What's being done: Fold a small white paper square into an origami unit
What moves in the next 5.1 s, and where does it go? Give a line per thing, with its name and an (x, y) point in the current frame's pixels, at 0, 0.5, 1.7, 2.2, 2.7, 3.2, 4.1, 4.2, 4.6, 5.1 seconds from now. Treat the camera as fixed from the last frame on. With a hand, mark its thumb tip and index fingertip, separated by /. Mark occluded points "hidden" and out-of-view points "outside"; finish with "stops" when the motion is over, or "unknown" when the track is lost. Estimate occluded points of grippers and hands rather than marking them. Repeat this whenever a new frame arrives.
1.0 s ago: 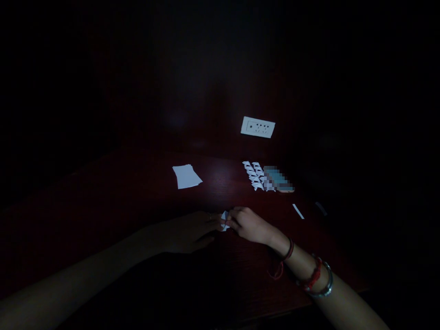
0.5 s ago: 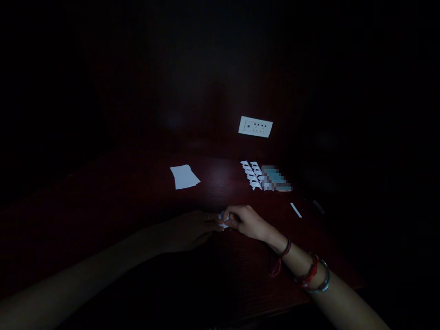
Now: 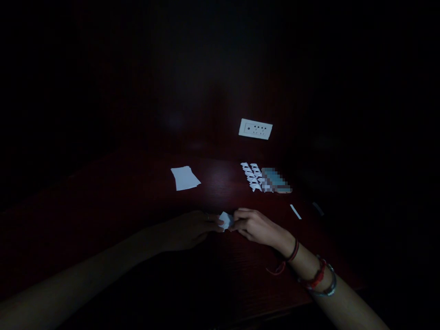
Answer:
left hand: (205, 233)/(224, 231) (205, 231)/(222, 227) (213, 239)/(230, 233) (207, 231)/(226, 229) (205, 230)/(226, 229) (203, 230)/(225, 230) (211, 232)/(229, 233) stops
right hand: (237, 229)/(229, 232) (240, 221)/(231, 216) (231, 221)/(231, 223) (236, 230)/(226, 229) (238, 230)/(230, 231) (241, 227)/(234, 230) (231, 219)/(227, 216) (233, 219)/(227, 218) (234, 221)/(227, 224) (236, 222)/(228, 225)

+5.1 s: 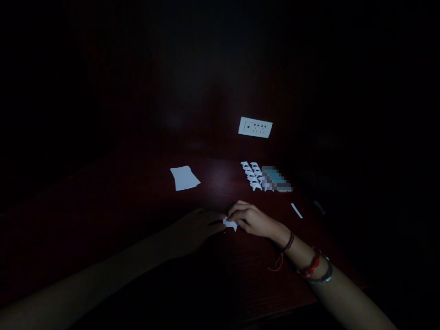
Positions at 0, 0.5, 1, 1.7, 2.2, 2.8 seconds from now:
small white folded paper star: (230, 223) (231, 224) (232, 223) (231, 209) (230, 215) (227, 207)
left hand: (208, 233)/(228, 227) (210, 234)/(230, 227) (212, 232)/(229, 227) (196, 209)/(211, 200) (190, 205)/(200, 202) (191, 205)/(201, 202)
right hand: (236, 220)/(228, 224) (235, 221)/(228, 221) (241, 221)/(235, 222) (230, 214)/(233, 204) (238, 220)/(230, 210) (231, 214)/(230, 203)

